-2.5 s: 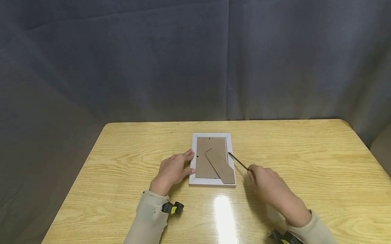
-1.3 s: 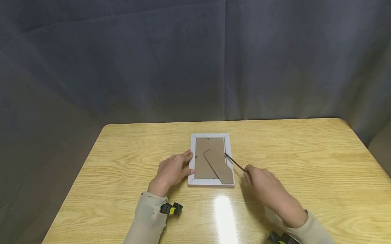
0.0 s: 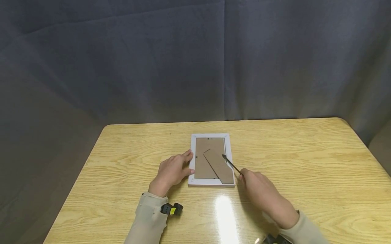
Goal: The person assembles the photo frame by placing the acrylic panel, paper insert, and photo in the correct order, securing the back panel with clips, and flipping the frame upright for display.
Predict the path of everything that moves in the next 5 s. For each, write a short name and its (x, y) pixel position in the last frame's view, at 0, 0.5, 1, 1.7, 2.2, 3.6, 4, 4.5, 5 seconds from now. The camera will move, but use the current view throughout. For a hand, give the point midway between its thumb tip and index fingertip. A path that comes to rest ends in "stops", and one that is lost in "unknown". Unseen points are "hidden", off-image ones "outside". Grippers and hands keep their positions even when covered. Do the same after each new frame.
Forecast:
white photo frame with cardboard back: (211, 160) (211, 160) (211, 160) (211, 160) (210, 156) (207, 149) stops

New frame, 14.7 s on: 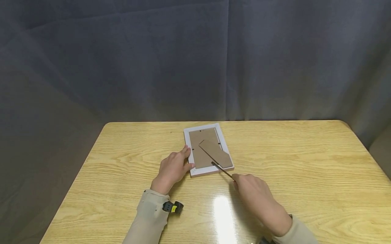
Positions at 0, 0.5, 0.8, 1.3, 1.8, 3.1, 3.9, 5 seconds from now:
white photo frame with cardboard back: (208, 149) (208, 149) (208, 149) (208, 149) (209, 150) (211, 156) stops
screwdriver with black and yellow handle: (235, 180) (234, 179) (234, 178) (236, 173) (243, 169) (255, 160) (266, 159) (270, 163)
right hand: (234, 181) (233, 181) (232, 180) (232, 170) (237, 166) (251, 159) (260, 157) (266, 162)

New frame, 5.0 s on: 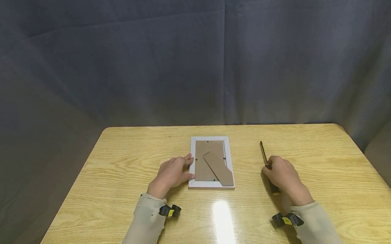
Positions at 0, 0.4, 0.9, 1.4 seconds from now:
right hand: (263, 166) (263, 166) (262, 165) (265, 157)

